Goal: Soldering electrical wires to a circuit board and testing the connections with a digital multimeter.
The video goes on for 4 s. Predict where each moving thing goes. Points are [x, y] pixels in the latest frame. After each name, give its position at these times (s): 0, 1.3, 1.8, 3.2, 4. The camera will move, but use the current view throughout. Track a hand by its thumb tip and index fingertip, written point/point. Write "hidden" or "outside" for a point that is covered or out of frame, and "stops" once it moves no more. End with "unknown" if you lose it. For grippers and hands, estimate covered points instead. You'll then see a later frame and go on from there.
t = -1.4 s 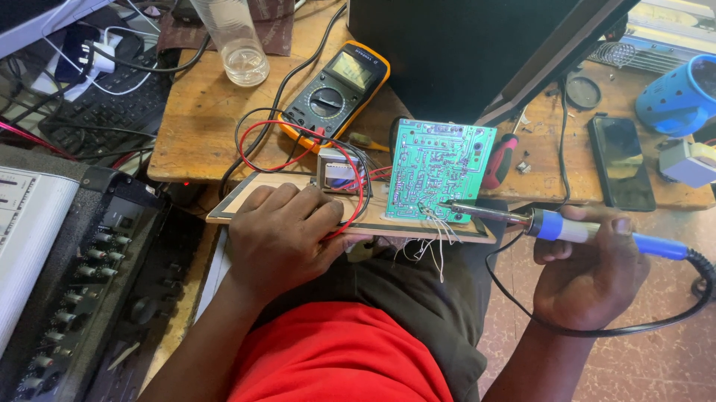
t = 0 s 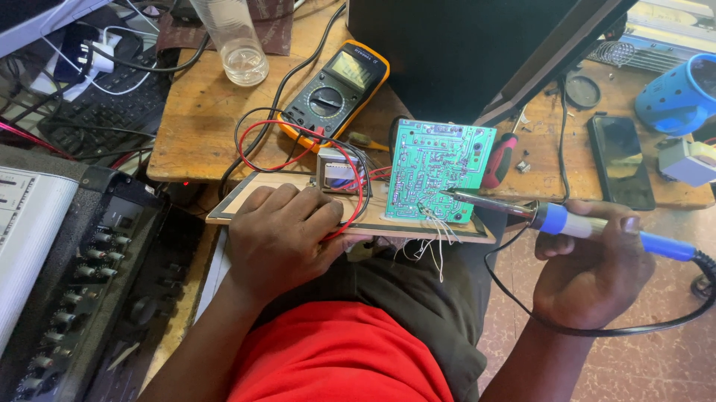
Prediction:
blue soldering iron: [573, 224] [578, 226] [583, 237] outside [653, 60]
left hand: [369, 230]/[333, 215] [366, 229]/[335, 212] [369, 231]/[334, 215] [364, 232]/[337, 219] [357, 239]/[335, 218]
right hand: [631, 219]/[578, 213] [639, 226]/[585, 219] [628, 229]/[598, 232] outside [523, 203]/[497, 204]

